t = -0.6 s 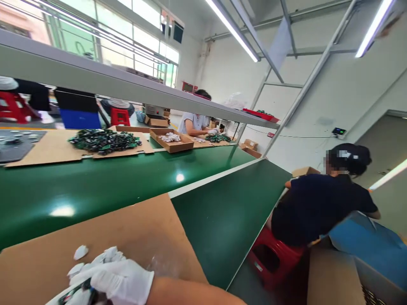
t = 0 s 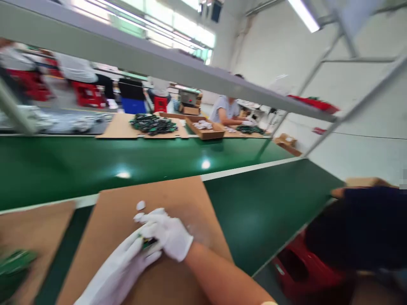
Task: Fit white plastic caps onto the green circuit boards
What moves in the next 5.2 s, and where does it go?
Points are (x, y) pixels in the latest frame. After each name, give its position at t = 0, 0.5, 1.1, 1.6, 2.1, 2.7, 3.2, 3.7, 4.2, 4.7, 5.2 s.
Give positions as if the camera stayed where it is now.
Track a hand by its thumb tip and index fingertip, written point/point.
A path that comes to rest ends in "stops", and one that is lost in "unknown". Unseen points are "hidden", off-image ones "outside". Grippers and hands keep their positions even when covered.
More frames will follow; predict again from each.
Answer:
green circuit board: hidden (120, 245) (113, 238) (109, 240) (112, 242) (108, 243) (108, 243) (58, 251) (99, 194) (97, 191) outside
white plastic cap: hidden (107, 241) (78, 254) (72, 257) (61, 263) (61, 264) (47, 269) (57, 252) (108, 194) (49, 208) outside
bunch of white plastic caps: (157, 213) (157, 213) (157, 213) (157, 213) (157, 213) (157, 213) (157, 213) (157, 213) (157, 213) (157, 213) (168, 210)

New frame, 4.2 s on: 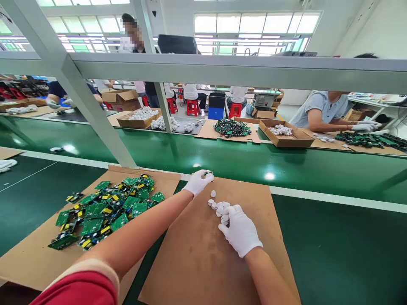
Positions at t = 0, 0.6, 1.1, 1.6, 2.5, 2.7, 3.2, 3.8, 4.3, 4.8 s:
green circuit board: (207, 175) (200, 172) (161, 176) stops
white plastic cap: (209, 176) (186, 174) (162, 173) stops
green circuit board: hidden hidden hidden (138, 181) (212, 212) (211, 212) (211, 211) (212, 212) stops
white plastic cap: hidden hidden hidden hidden (226, 207) (225, 210) (224, 210) (222, 212) (221, 212) (220, 215)
bunch of white plastic caps: (223, 210) (223, 210) (234, 207) (222, 214) (212, 205) stops
left hand: (214, 177)/(213, 175) (208, 175)/(209, 170) (150, 182)/(151, 175) (145, 182)/(145, 178) (213, 211)/(215, 210) (214, 212)/(215, 210) (212, 210)/(215, 209) (214, 212)/(218, 211) (217, 214)/(221, 212) (217, 220)/(218, 205)
right hand: (226, 226)/(225, 219) (229, 221)/(227, 218) (237, 214)/(236, 211) (226, 220)/(226, 218) (234, 206)/(229, 206) (232, 208)/(224, 214) (226, 214)/(221, 210) (223, 218)/(223, 220) (224, 217)/(222, 211) (222, 218)/(222, 215)

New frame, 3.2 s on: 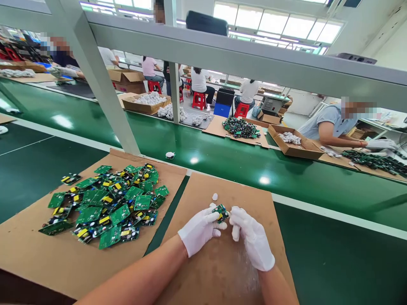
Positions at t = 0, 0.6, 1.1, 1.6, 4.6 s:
green circuit board: (221, 213) (222, 215) (223, 216) (222, 217) (226, 226)
left hand: (222, 213)/(224, 212) (225, 216)/(227, 214) (229, 219)/(231, 216) (226, 224)/(227, 208) (229, 219)/(236, 221)
right hand: (237, 219)/(230, 214) (234, 224)/(235, 226) (235, 222)/(232, 215) (231, 222)/(231, 219) (232, 222)/(226, 213)

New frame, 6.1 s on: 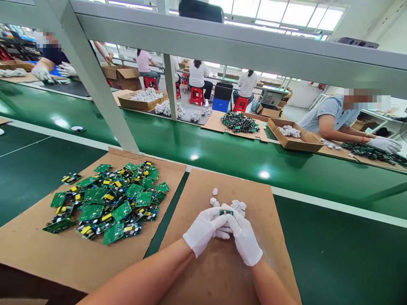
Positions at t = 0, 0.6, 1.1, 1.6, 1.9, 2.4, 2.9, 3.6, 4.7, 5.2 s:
green circuit board: (226, 213) (228, 211) (228, 209) (228, 209) (227, 205) (228, 172) (219, 163) (185, 154) stops
white plastic cap: (227, 219) (229, 217) (227, 215) (229, 215) (230, 205) (228, 174) (221, 161) (184, 151) stops
bunch of white plastic caps: (238, 207) (238, 207) (238, 207) (238, 207) (238, 207) (242, 211) (251, 206) (240, 214) (229, 223) (230, 222)
left hand: (232, 216)/(235, 214) (230, 214)/(237, 212) (228, 209)/(234, 212) (229, 212)/(234, 214) (222, 202)/(223, 198) (227, 170)/(222, 163) (219, 165)/(216, 158) (246, 221)/(246, 204) (232, 206)/(235, 218) (233, 222)/(233, 226)
right hand: (228, 213)/(219, 206) (232, 212)/(220, 203) (230, 211)/(220, 205) (223, 219)/(220, 206) (254, 204)/(252, 194) (238, 209)/(239, 199) (246, 204)/(250, 194) (245, 211)/(241, 204) (245, 207)/(243, 198) (235, 225)/(238, 217)

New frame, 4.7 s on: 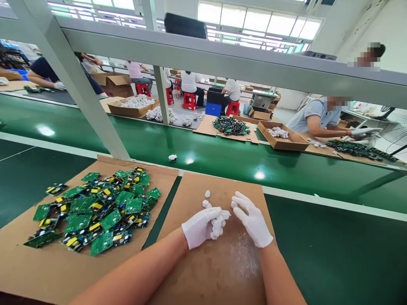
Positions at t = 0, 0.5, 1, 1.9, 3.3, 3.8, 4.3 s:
bunch of white plastic caps: (219, 224) (220, 223) (223, 216) (219, 216) (225, 215) (226, 208) (226, 208)
left hand: (222, 208)/(225, 219) (223, 223)/(223, 227) (218, 203)/(215, 214) (230, 222)/(231, 212) (225, 212)/(226, 216) (200, 191)/(199, 185) (201, 200)/(210, 192)
right hand: (235, 207)/(233, 199) (226, 226)/(229, 218) (223, 220)/(223, 209) (226, 213)/(225, 209) (222, 218)/(217, 207) (228, 219)/(219, 211) (223, 225)/(211, 216)

